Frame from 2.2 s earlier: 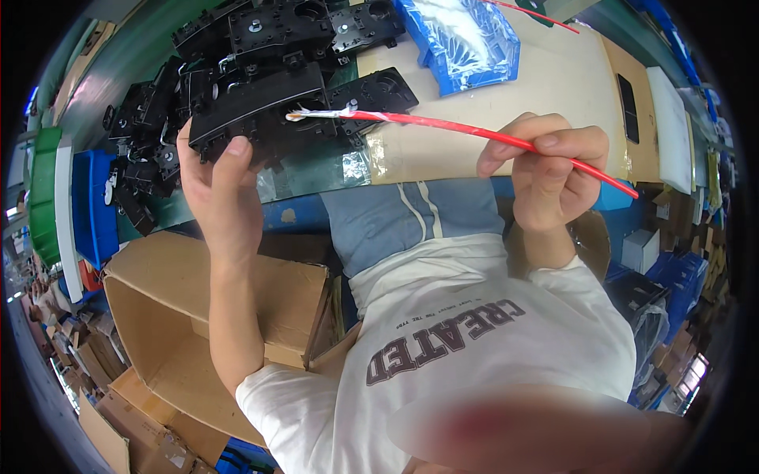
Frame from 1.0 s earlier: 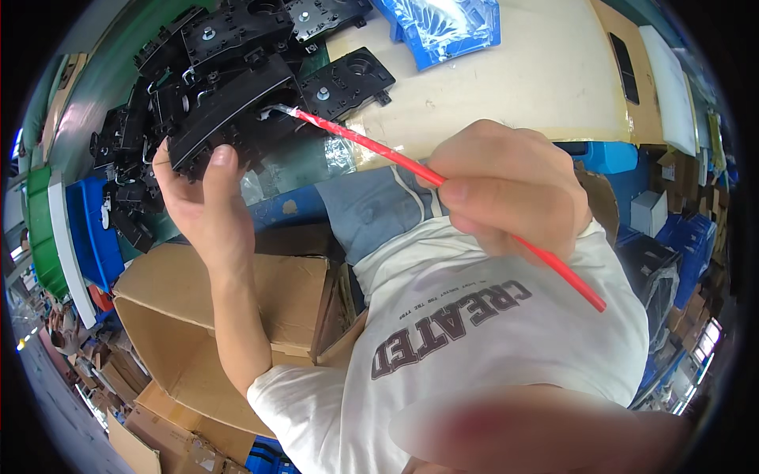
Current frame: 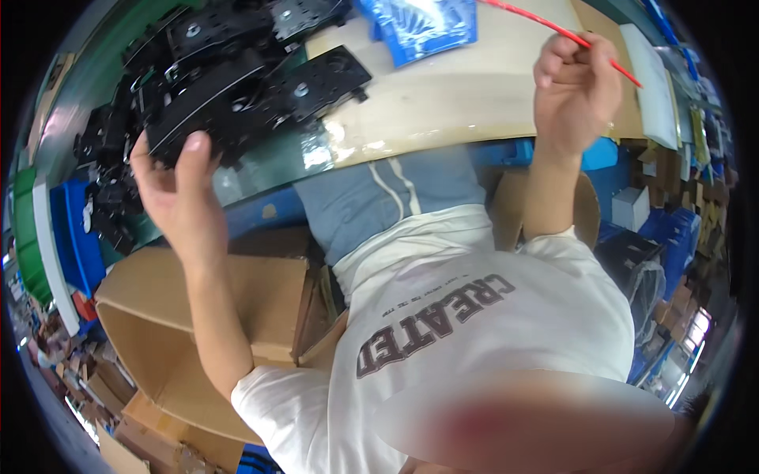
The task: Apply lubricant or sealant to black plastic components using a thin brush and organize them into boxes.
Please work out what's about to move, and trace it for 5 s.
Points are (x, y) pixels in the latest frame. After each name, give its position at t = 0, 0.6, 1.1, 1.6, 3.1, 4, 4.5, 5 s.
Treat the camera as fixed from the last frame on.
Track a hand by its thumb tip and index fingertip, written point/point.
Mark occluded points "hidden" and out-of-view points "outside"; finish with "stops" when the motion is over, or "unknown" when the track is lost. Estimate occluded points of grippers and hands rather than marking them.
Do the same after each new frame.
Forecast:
thin red brush: (557, 30) (498, 20) (482, 32) (490, 39) stops
black plastic housing: (211, 109) (206, 118) (200, 124) (219, 116) (278, 119) stops
black plastic housing: (315, 87) (315, 87) (315, 87) (315, 87) (419, 104) (428, 82) (414, 93) (409, 98)
left hand: (195, 137)/(167, 121) (165, 150)/(153, 131) (164, 148)/(155, 128) (216, 101)/(178, 79) (255, 225)/(223, 191) (350, 35)/(296, 0) (349, 56)/(301, 20) (327, 67)/(306, 35)
right hand: (602, 54)/(583, 43) (513, 19)/(503, 18) (502, 39)/(493, 27) (494, 78)/(469, 64) (429, 97)/(391, 76) (446, 85)/(399, 53) (433, 92)/(386, 58) (423, 107)/(393, 70)

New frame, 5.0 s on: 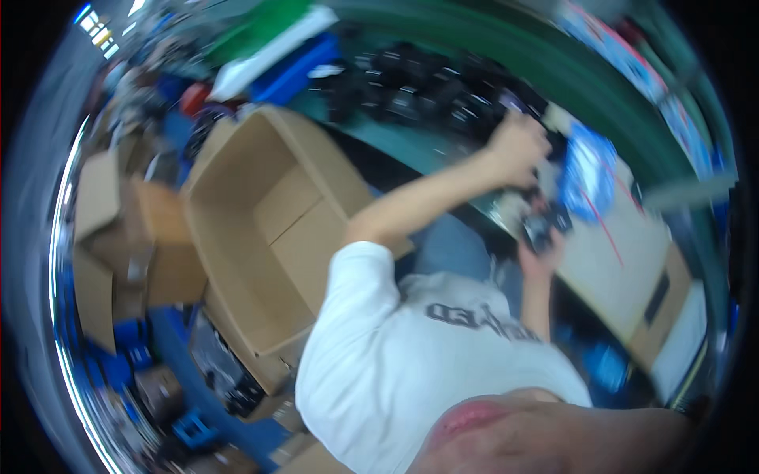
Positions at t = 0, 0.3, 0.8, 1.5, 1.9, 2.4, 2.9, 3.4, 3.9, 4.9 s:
black plastic housing: (544, 225) (532, 225) (515, 234) (505, 193) (511, 204) (588, 323) (513, 373) hidden hidden hidden
black plastic housing: (546, 140) (546, 140) (546, 140) (541, 138) (541, 127) (507, 155) (555, 251) (585, 334) (556, 338) hidden
left hand: (529, 173)/(536, 150) (527, 166)/(547, 137) (524, 131)/(530, 99) (519, 143)/(522, 115) (522, 124)/(524, 98) (466, 141)/(484, 106) (519, 243)/(544, 200) (565, 333)/(583, 306) (547, 344)/(556, 323) (473, 147)/(486, 108)
right hand: (550, 233)/(550, 204) (538, 228)/(542, 200) (526, 236)/(521, 217) (514, 202)/(528, 171) (522, 214)/(533, 182) (570, 358)/(608, 323) (525, 382)/(524, 384) (563, 342)/(568, 316) (549, 348)/(554, 325) (580, 348)/(584, 350)

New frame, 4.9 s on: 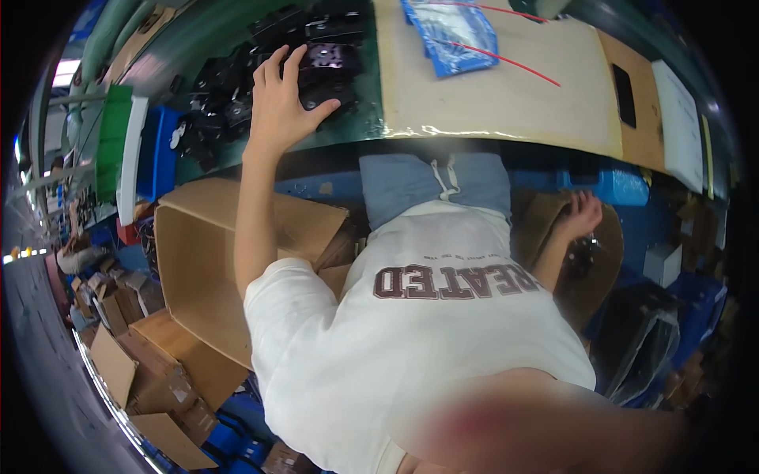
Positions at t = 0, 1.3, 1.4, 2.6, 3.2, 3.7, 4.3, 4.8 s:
black plastic housing with metal lever: (326, 92) (323, 84) (319, 85) (313, 94) (316, 96) (318, 93) (311, 88) (319, 104)
left hand: (331, 96)/(311, 53) (293, 91)/(270, 67) (293, 92)/(269, 68) (300, 102)/(267, 78) (310, 106)/(280, 77) (308, 106)/(288, 70) (299, 111)/(283, 78) (311, 127)/(304, 102)
right hand: (589, 199)/(595, 198) (357, 99)/(318, 51) (357, 101)/(318, 54) (356, 122)/(316, 64) (361, 118)/(322, 59) (361, 114)/(312, 60) (353, 114)/(320, 57) (347, 120)/(308, 71)

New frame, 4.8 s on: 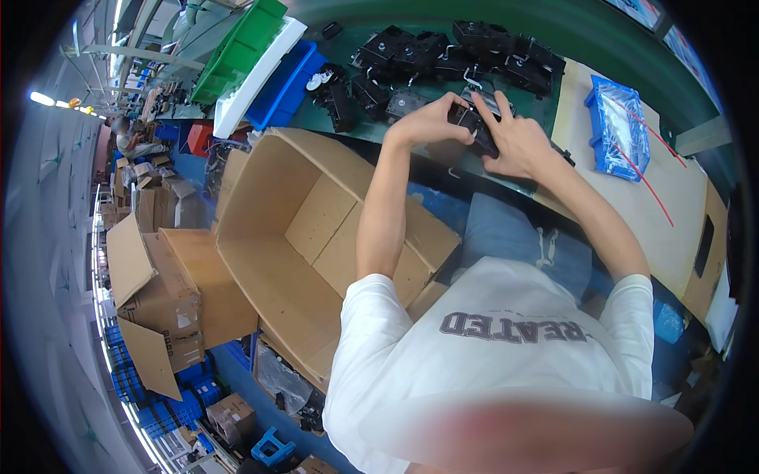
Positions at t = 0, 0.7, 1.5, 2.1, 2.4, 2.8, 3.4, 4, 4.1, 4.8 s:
black plastic housing with metal lever: (478, 124) (476, 115) (587, 246) (572, 351) (591, 363) hidden hidden hidden hidden hidden
black plastic housing with metal lever: hidden hidden (418, 101) (464, 124) (510, 162) (592, 244) (589, 343) hidden hidden hidden
left hand: (464, 141)/(462, 113) (461, 133)/(460, 103) (418, 101)/(434, 65) (454, 126)/(478, 92) (506, 166)/(537, 131) (586, 261)/(613, 223) (587, 296)/(603, 270) (407, 77)/(394, 62) (368, 54)/(353, 49) (371, 76)/(331, 84)
right hand: (495, 151)/(485, 91) (498, 142)/(483, 88) (588, 275)/(599, 220) (585, 355)/(586, 339) (593, 373)/(596, 361) (614, 332)/(613, 317) (597, 336)/(599, 323) (601, 275)/(596, 272) (584, 251)/(574, 245) (415, 126)/(425, 94)

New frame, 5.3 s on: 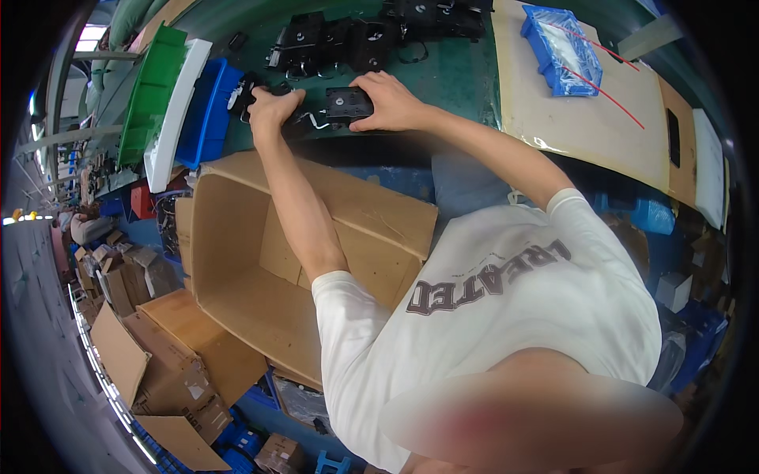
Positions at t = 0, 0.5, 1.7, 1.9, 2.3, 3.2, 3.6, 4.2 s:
black plastic housing with metal lever: (349, 104) (390, 87) (468, 60) (451, 55) (420, 63) (473, 69) (626, 219) (583, 294)
black plastic housing with white gears: (275, 101) (268, 107) (322, 117) (326, 117) (321, 106) (345, 101) (576, 163) (600, 284)
left hand: (299, 96)/(261, 98) (280, 113)/(257, 106) (320, 122)/(296, 85) (324, 122)/(307, 81) (317, 109)/(308, 73) (344, 99)/(350, 67) (577, 154)/(580, 138) (600, 299)/(599, 278)
right hand: (356, 120)/(354, 89) (392, 99)/(376, 98) (460, 87)/(450, 44) (452, 81)/(439, 30) (433, 88)/(401, 46) (475, 100)/(457, 59) (608, 232)/(617, 201) (575, 311)/(580, 300)

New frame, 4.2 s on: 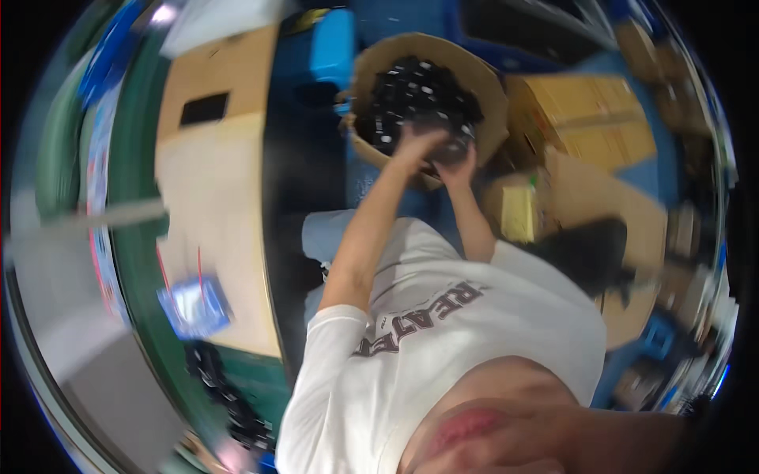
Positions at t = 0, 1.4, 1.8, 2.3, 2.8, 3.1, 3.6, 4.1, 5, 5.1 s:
black plastic housing with metal lever: (204, 361) (207, 350) (206, 354) (194, 370) (353, 203) (410, 183) (420, 124) hidden hidden hidden
black plastic housing with metal lever: hidden hidden hidden (196, 427) (293, 232) (380, 178) hidden hidden hidden hidden
left hand: (446, 138)/(425, 128) (231, 362)/(202, 363) (224, 366)/(198, 369) (191, 415)/(176, 422) (293, 268)/(269, 230) (372, 148)/(381, 151) (382, 137)/(383, 135) (224, 382)/(215, 371) (235, 420)/(244, 413) (235, 418)/(244, 410)
right hand: (474, 146)/(461, 136) (213, 338)/(195, 354) (212, 341)/(194, 352) (203, 379)/(182, 376) (366, 203)/(327, 200) (422, 174)/(408, 170) (442, 125)/(436, 123) (366, 150)/(360, 153) (221, 406)/(220, 384) (224, 415)/(220, 387)

